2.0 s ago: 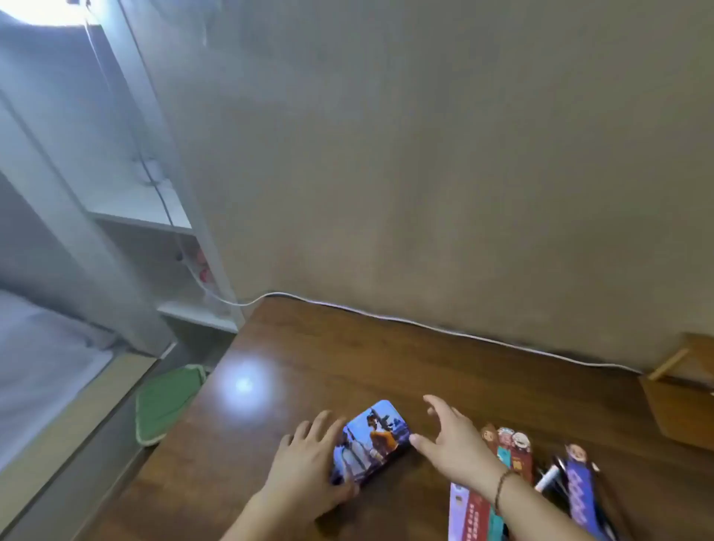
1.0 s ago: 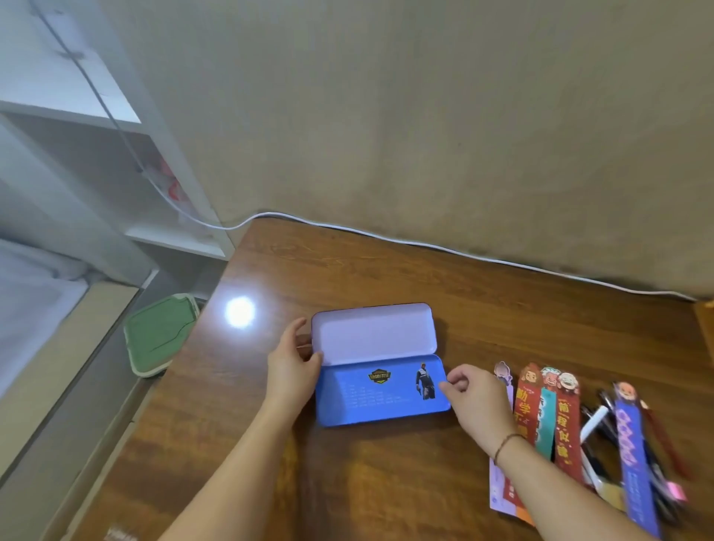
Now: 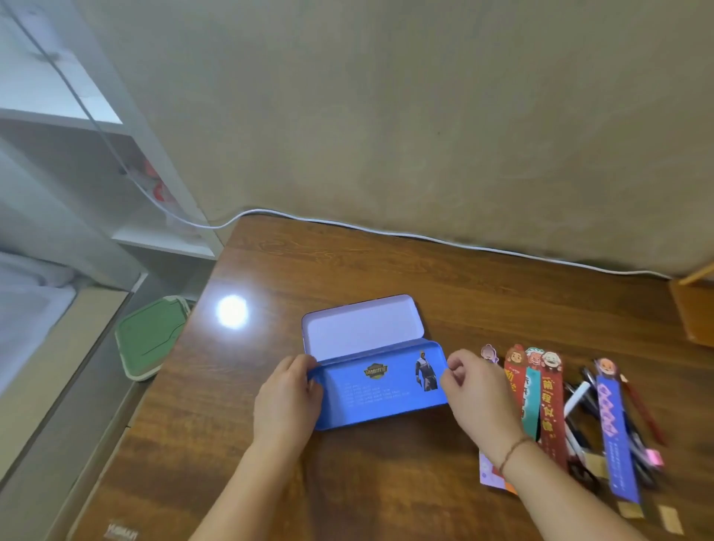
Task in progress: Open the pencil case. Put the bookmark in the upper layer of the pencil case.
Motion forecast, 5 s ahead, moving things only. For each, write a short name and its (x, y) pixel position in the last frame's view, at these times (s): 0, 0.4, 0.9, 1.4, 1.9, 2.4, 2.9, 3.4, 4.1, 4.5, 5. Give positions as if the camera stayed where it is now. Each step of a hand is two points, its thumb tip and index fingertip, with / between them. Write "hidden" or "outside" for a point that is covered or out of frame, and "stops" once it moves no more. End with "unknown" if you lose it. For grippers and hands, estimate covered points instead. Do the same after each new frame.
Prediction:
blue inner tray: (379, 385) (387, 446) (373, 453) stops
dark red bookmark: (552, 411) (552, 411) (552, 411) (604, 456) (504, 427) (491, 427) (532, 435) (462, 395) (540, 441) (472, 385) hidden
blue-purple bookmark: (615, 431) (615, 431) (615, 431) (615, 431) (615, 431) (637, 428) (530, 450) (475, 405) (521, 489) (473, 384) (474, 388)
teal bookmark: (532, 402) (532, 402) (532, 402) (532, 402) (532, 402) (532, 402) (532, 402) (532, 402) (526, 409) (474, 377) (474, 384)
orange bookmark: hidden hidden (519, 491) (519, 491) (519, 491) (519, 491) (519, 491) (519, 491) (519, 491) (519, 491) (653, 454)
left hand: (309, 377)/(315, 360) (328, 452)/(329, 425) (505, 421)/(498, 403) (566, 451)/(544, 435) (510, 410)/(532, 413) (501, 410)/(517, 403) (532, 429)/(564, 439) (484, 395)/(497, 393) (547, 449)/(571, 449) (492, 404)/(500, 394) (497, 410)/(515, 405)
right hand: (448, 369)/(446, 377) (450, 423)/(454, 423) (567, 409)/(577, 432) (590, 438)/(595, 454) (641, 443)/(652, 463) (652, 430)/(654, 448) (531, 463)/(531, 475) (517, 439)/(537, 431) (540, 462)/(548, 471) (531, 441)/(550, 448) (651, 436)/(643, 442)

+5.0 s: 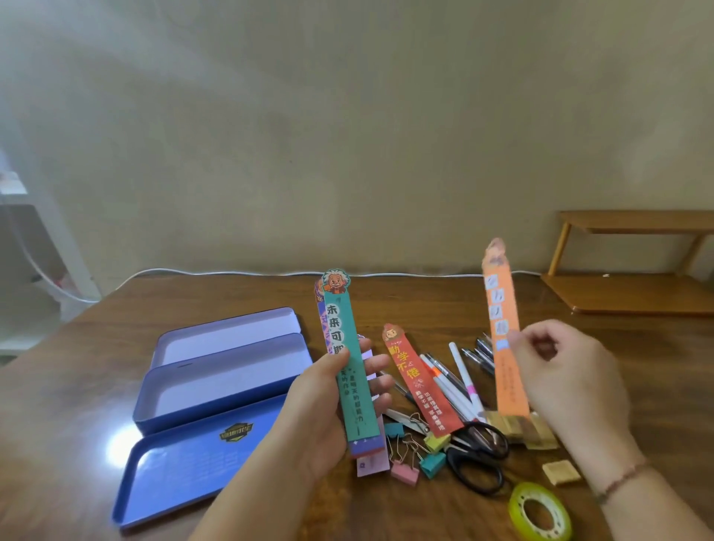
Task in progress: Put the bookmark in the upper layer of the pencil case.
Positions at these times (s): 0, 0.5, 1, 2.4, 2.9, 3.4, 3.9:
teal bookmark: (347, 357) (347, 319) (307, 307) hidden hidden hidden hidden
orange bookmark: (504, 329) (366, 362) (331, 352) hidden hidden hidden hidden
bright red bookmark: (421, 379) (421, 379) (420, 376) (323, 368) (341, 321) hidden hidden
lilac bookmark: (373, 455) (373, 455) (373, 455) (416, 330) (362, 357) (349, 352) (429, 381)
left hand: (352, 348)/(375, 343) (367, 348)/(397, 349) (327, 327)/(365, 337) (332, 325)/(351, 355) (376, 345)/(404, 371) (386, 348)/(384, 380) (380, 374)/(402, 386)
right hand: (510, 329)/(511, 344) (413, 366)/(443, 396) (433, 375)/(452, 387) (436, 373)/(420, 333) (355, 481)/(366, 429) (353, 453)/(378, 417) (485, 353)/(481, 353)

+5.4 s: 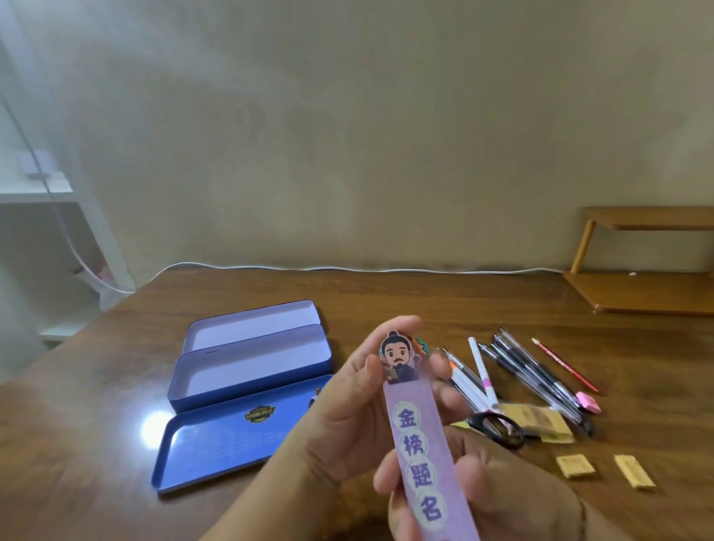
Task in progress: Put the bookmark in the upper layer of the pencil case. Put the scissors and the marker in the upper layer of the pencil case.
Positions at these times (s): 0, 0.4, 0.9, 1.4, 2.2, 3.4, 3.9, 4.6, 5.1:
lilac bookmark: (422, 446) (372, 365) (322, 343) (289, 370) (206, 315) (243, 355) (261, 369) stops
black-handled scissors: (489, 428) (489, 428) (489, 428) (489, 428) (489, 428) (489, 428) (472, 430) (504, 387) (277, 323)
left hand: (405, 356)/(446, 327) (329, 302)/(342, 286) (311, 307)/(302, 255) (297, 322)/(293, 273) (186, 305)/(176, 275) (214, 369)/(221, 340) (235, 385)/(243, 352) (237, 371)/(239, 346) (239, 340)/(245, 323)
right hand: (416, 430)/(348, 432) (394, 404)/(415, 403) (359, 402)/(379, 387) (331, 479)/(343, 434) (278, 339)/(277, 325) (359, 287)/(362, 281) (402, 392)/(410, 387) (430, 354)/(436, 356) (276, 275)/(286, 280)

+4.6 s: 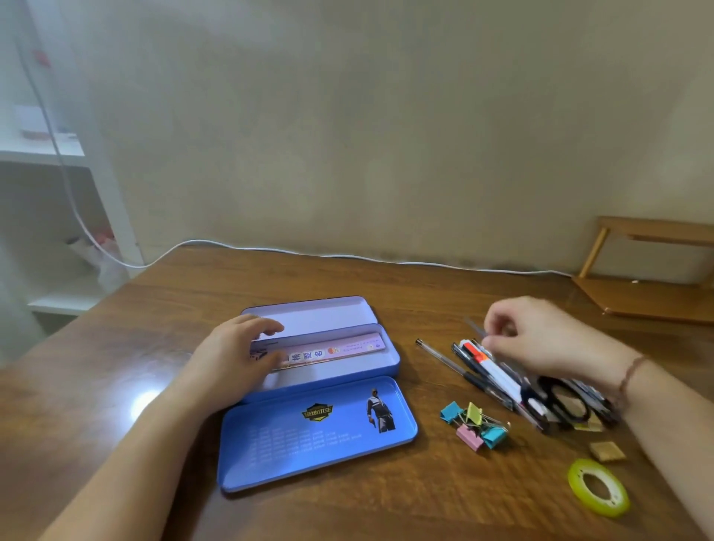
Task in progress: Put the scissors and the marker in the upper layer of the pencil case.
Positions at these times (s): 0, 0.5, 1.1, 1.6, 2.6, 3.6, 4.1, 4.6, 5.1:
black-handled scissors: (535, 379) (312, 303) (295, 347) (287, 362) (316, 379) (330, 392) stops
white marker with pink band: (506, 351) (506, 351) (506, 351) (506, 351) (506, 345) (444, 330) (334, 365) (349, 362) (349, 362)
left hand: (282, 352)/(282, 327) (310, 321)/(313, 305) (250, 308)/(259, 310) (289, 374)/(286, 350) (310, 421)/(322, 378) (311, 348)/(315, 320) (309, 362)/(316, 350) stops
right hand: (479, 344)/(486, 346) (344, 259)/(351, 264) (325, 346)/(314, 341) (309, 344)/(297, 332) (493, 373)/(510, 384) (467, 334)/(460, 313) (354, 356)/(359, 357) (487, 349)/(486, 350) (473, 368)/(490, 377)

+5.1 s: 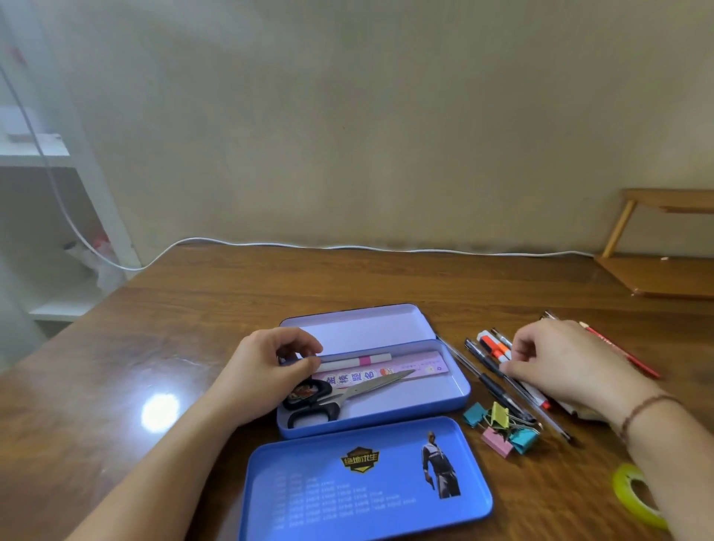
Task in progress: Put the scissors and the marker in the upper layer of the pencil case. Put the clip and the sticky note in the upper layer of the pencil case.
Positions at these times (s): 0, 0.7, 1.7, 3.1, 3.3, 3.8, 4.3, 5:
white marker with red cap: (511, 366) (438, 332) (350, 369) (368, 369) stops
white marker with orange band: hidden hidden (526, 368) (366, 377) (384, 374) stops
yellow binder clip: (500, 415) (500, 415) (500, 415) (500, 415) (500, 415) (499, 411) (509, 356) (430, 354)
left hand: (315, 361)/(322, 355) (318, 362)/(325, 353) (343, 392)/(341, 383) (331, 373)/(336, 368) (353, 402)/(355, 360) (357, 430)/(373, 372) (367, 434)/(378, 369) (364, 425)/(366, 376)
right hand: (496, 363)/(515, 372) (446, 330)/(454, 340) (518, 367)/(531, 370) (380, 366)/(381, 363) (459, 321)/(453, 322) (485, 415)/(470, 388) (505, 354)/(509, 352) (423, 330)/(421, 334)

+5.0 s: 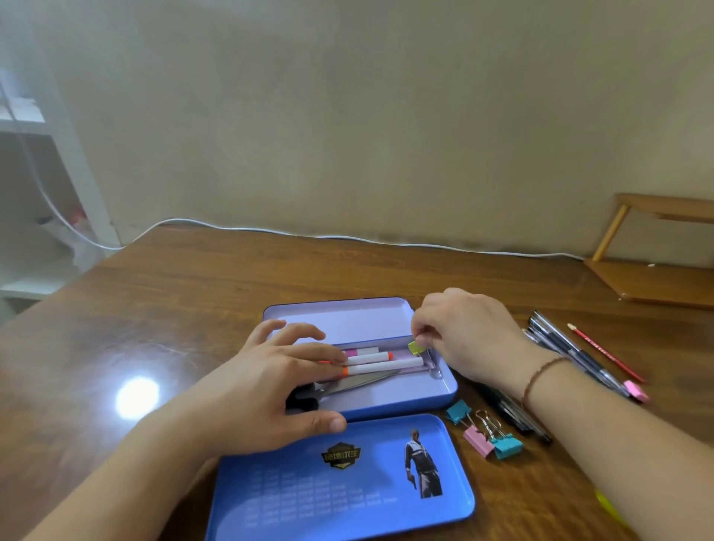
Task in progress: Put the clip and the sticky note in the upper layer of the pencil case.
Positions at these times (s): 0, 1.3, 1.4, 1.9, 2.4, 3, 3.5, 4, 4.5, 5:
teal binder clip: (508, 447) (505, 414) (470, 388) (436, 390) stops
pink binder clip: (479, 441) (479, 441) (479, 441) (479, 441) (479, 441) (446, 367) (416, 373) (418, 379) stops
teal binder clip: (459, 412) (459, 412) (459, 412) (459, 412) (459, 412) (459, 412) (459, 412) (459, 412) (465, 422) (478, 370)
left hand: (347, 421)/(352, 369) (349, 422)/(362, 359) (349, 422)/(363, 360) (346, 421)/(361, 359) stops
right hand: (413, 325)/(410, 329) (517, 431)/(519, 429) (479, 404)/(487, 401) (446, 389)/(444, 387) (485, 441)/(456, 414) (441, 385)/(442, 358) (400, 362)/(416, 361) (448, 387)/(447, 384) (460, 421)/(446, 393) (462, 387)/(480, 385)

